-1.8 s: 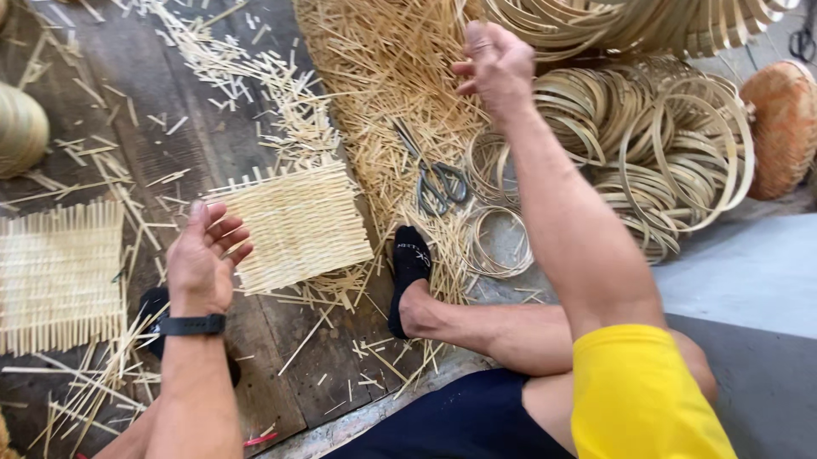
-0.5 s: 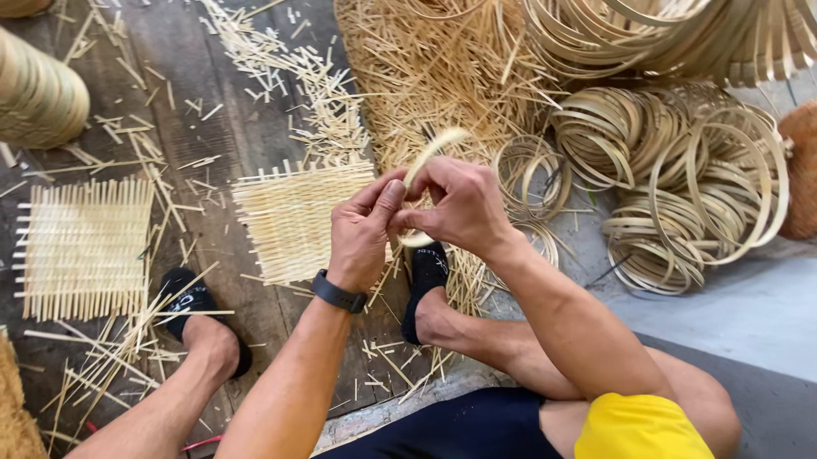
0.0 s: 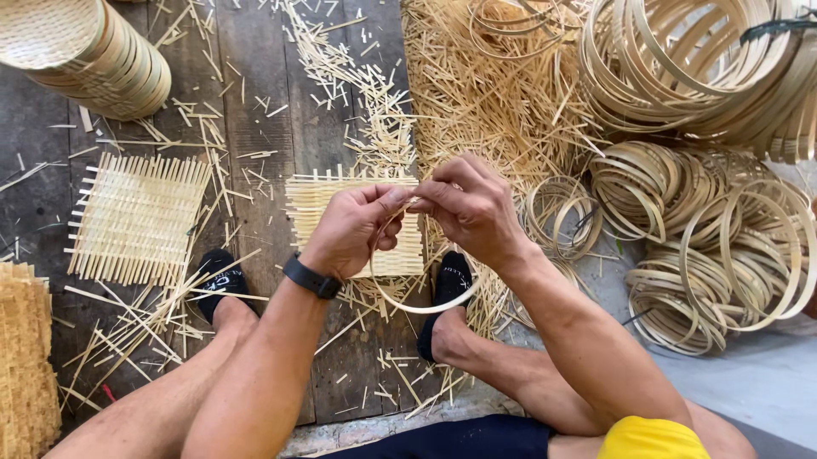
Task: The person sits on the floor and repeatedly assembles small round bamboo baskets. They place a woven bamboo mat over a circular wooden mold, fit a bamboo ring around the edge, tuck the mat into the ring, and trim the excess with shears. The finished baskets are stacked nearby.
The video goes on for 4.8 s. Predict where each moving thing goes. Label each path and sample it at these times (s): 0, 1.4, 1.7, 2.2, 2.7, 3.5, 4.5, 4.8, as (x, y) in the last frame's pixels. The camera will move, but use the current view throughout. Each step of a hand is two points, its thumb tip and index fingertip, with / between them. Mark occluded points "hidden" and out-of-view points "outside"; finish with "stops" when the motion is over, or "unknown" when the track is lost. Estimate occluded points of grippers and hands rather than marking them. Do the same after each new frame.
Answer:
thin bamboo ring: (425, 255) (380, 213) (373, 196) (361, 197) (359, 220) (358, 215) (361, 207) (371, 206)
woven bamboo mat: (354, 224) (354, 224) (354, 224) (354, 224) (354, 224) (354, 224) (369, 183) (384, 182)
left hand: (398, 188)/(410, 197) (341, 155)/(329, 178) (310, 154)/(323, 177) (300, 181)/(306, 184) (316, 221)/(311, 216) (316, 213)/(309, 206) (351, 172)/(355, 162) (357, 170)/(361, 167)
right hand: (410, 209)/(417, 191) (431, 157)/(451, 192) (438, 157)/(422, 179) (413, 183)/(412, 183) (399, 211)/(402, 206) (404, 204)/(400, 203) (339, 258)/(346, 189) (342, 246)/(342, 201)

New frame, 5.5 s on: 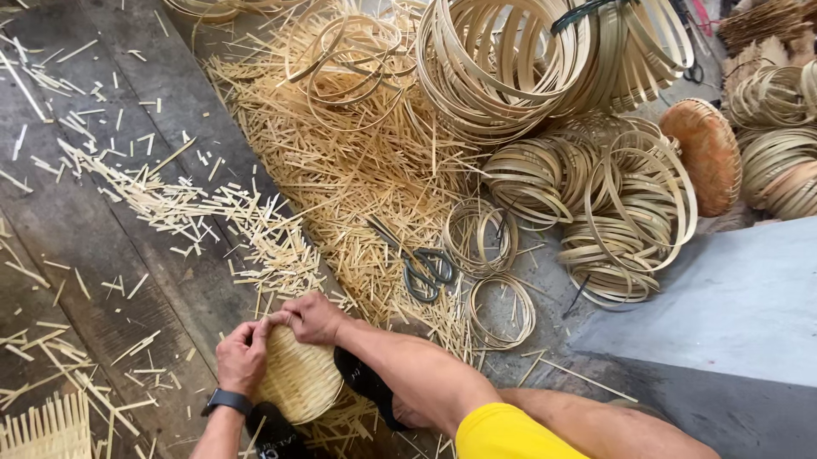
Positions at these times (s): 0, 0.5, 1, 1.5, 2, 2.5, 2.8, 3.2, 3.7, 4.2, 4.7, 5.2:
thin bamboo ring: (294, 371) (307, 375) (311, 416) (307, 411) (298, 381) (296, 380) (307, 383) (311, 380) (316, 378) stops
woven bamboo mat: (294, 371) (307, 379) (316, 426) (304, 417) (294, 385) (293, 382) (302, 385) (307, 381) (314, 381) stops
round wooden mold: hidden hidden (300, 403) (309, 407) (300, 380) (297, 378) (310, 382) (313, 379) (317, 378) stops
metal shears: (414, 260) (414, 260) (414, 260) (427, 301) (395, 331) (384, 348) (379, 341) (376, 335) (375, 324) (377, 319) (361, 323) (357, 328)
left hand: (265, 321)/(265, 326) (278, 330)/(272, 340) (330, 432)/(317, 429) (346, 400)/(274, 383) (338, 405)/(288, 354) (329, 380)/(264, 368) (336, 393)/(287, 359) (334, 399)/(297, 353) (352, 386)/(317, 352) (343, 395)/(336, 353) (343, 403)/(342, 367) (341, 392)/(301, 353)
right hand: (278, 319)/(289, 329) (362, 293)/(361, 288) (464, 334)/(468, 331) (445, 333)/(445, 320) (382, 364)/(386, 365) (388, 361)/(412, 345) (402, 341)/(410, 327) (394, 334)/(406, 318) (393, 318)/(401, 307) (390, 318)/(402, 299) (397, 317)/(396, 297) (389, 313)/(392, 305)

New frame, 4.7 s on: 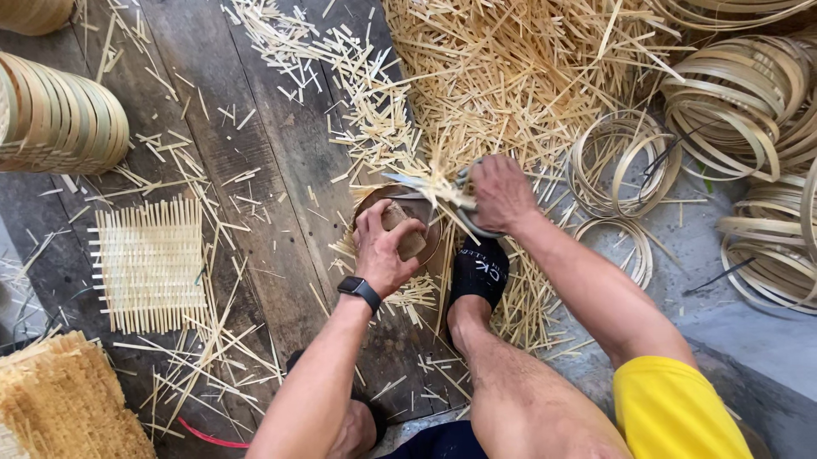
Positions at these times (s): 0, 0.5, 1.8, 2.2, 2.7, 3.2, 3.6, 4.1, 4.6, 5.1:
thin bamboo ring: (397, 228) (396, 230) (390, 233) (386, 236) (389, 237) (403, 247) (405, 234) (391, 230) (382, 240) (386, 235)
woven bamboo mat: (397, 228) (395, 230) (390, 233) hidden hidden hidden hidden hidden hidden (380, 232)
round wooden mold: (398, 229) (398, 232) (392, 233) (388, 238) (391, 240) (405, 251) (408, 232) (393, 224) (390, 238) (398, 234)
metal shears: (449, 193) (444, 195) (440, 197) (438, 199) (514, 156) (502, 167) stops
left hand: (414, 263)/(420, 230) (414, 252)/(384, 203) (411, 253)/(408, 213) (396, 280)/(413, 242) (363, 200)/(355, 206) (400, 209)/(393, 203) (368, 229)/(363, 227) (361, 246)/(375, 245) (364, 258)/(363, 252) (339, 230)/(356, 232)
right hand: (488, 198)/(493, 177) (480, 192)/(486, 185) (479, 201)/(491, 187) (477, 205)/(484, 193) (521, 197)/(543, 173) (431, 224)/(437, 221) (439, 223)/(445, 221) (435, 238)/(432, 233) (430, 236)/(437, 223) (398, 264)/(421, 213)

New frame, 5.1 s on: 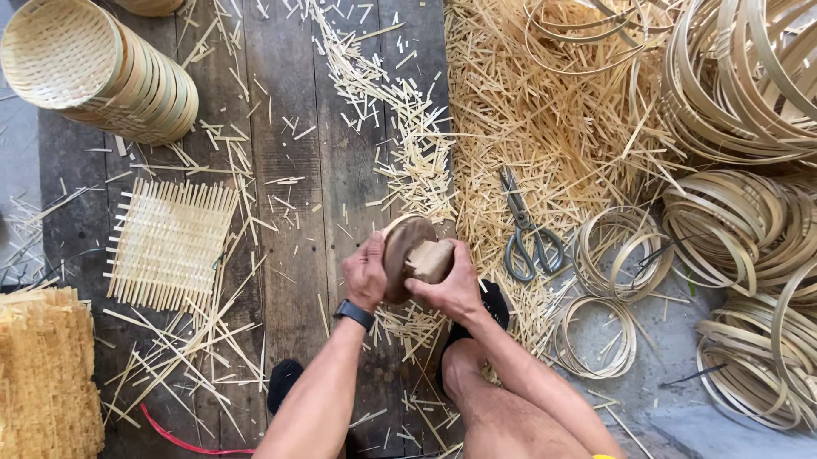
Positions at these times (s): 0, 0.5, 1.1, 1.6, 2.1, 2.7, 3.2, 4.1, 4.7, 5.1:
thin bamboo ring: (405, 258) (371, 286) outside outside outside hidden hidden hidden hidden hidden
woven bamboo mat: (400, 252) (371, 286) outside outside outside hidden hidden hidden hidden hidden
round wooden mold: (416, 259) (472, 267) (414, 254) (393, 250) (387, 246) (387, 246) hidden hidden hidden hidden
woven bamboo mat: (171, 245) (171, 245) (171, 245) (173, 241) (114, 248) (149, 252) (378, 236) (381, 248) stops
left hand: (366, 240)/(377, 248) (339, 273)/(336, 278) (380, 237)/(389, 237) (223, 268)/(180, 254) (162, 224)/(164, 211) (204, 274)/(180, 267) (368, 277)/(375, 268) (297, 257)/(272, 239) (353, 273)/(352, 268) (346, 264)/(343, 255)
right hand: (414, 282)/(444, 244) (475, 281)/(489, 247) (468, 246)/(435, 238) (437, 265)/(432, 265) (447, 247)/(440, 243) (449, 264)/(443, 263) (502, 230)/(457, 226) (431, 258)/(436, 249) (429, 232)/(434, 226) (431, 253)/(442, 236)

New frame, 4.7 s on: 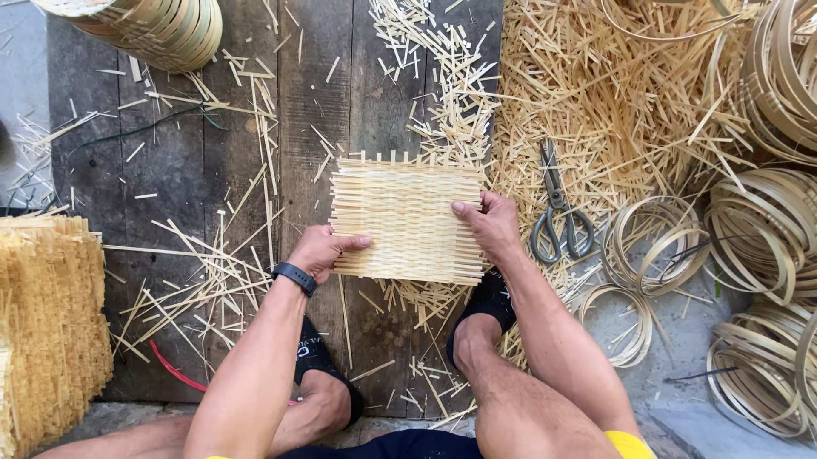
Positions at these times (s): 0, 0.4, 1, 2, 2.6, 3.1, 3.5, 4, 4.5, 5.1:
woven bamboo mat: (408, 219) (409, 221) (405, 208) (419, 196) (426, 215) stops
thin bamboo ring: hidden hidden hidden hidden (605, 313) (657, 322) (629, 311) (435, 368) (413, 238) (414, 278)
left hand: (366, 239)/(363, 233) (360, 229)/(355, 218) (386, 235)/(384, 184) (395, 256)/(414, 218) (412, 241)/(413, 202) (487, 276)/(491, 249) (565, 287)/(576, 278) (371, 196)/(429, 263) (323, 178)/(368, 218) (369, 211)/(358, 231)
right hand: (453, 204)/(457, 197) (451, 227)/(464, 209) (449, 224)/(455, 215) (566, 249)/(579, 248) (645, 341)/(641, 341) (666, 359)/(665, 351) (641, 330)/(709, 296) (387, 301)/(406, 284) (512, 212)/(492, 188) (479, 223)/(495, 262)

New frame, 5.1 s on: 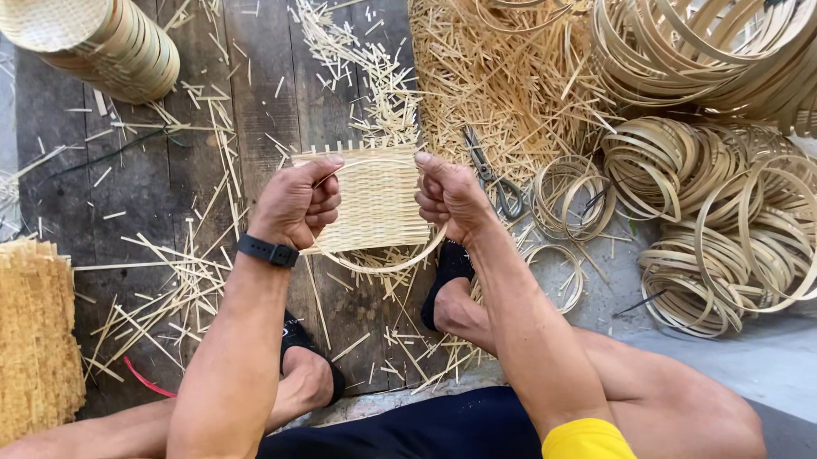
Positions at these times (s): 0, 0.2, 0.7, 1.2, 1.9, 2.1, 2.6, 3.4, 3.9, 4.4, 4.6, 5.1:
woven bamboo mat: (365, 200) (365, 200) (365, 200) (365, 200) (365, 200) (365, 200) (365, 200) (387, 166) (399, 172) (381, 186) (381, 189) (370, 194)
thin bamboo ring: (379, 213) (362, 212) (363, 211) (367, 204) (354, 192) (354, 197) (358, 194) (367, 195) (374, 193) (367, 198) stops
left hand: (334, 162)/(327, 178) (313, 159)/(322, 177) (322, 207)/(319, 198) (325, 203)/(321, 196) (314, 190)/(308, 187) (313, 195)/(308, 190) (317, 192)/(312, 189) (355, 152)/(354, 148) (360, 155)/(359, 148) (357, 148)/(357, 151) (359, 150)/(354, 159) (369, 168)/(357, 159)
right hand: (422, 157)/(441, 189) (414, 177)/(406, 188) (402, 198)/(405, 191) (407, 191)/(407, 190) (400, 178)/(399, 181) (400, 179)/(400, 181) (399, 180)/(404, 177) (342, 226)/(343, 189) (352, 213)/(351, 181) (369, 149)/(371, 146) (372, 151)/(373, 165) (428, 150)/(433, 155)

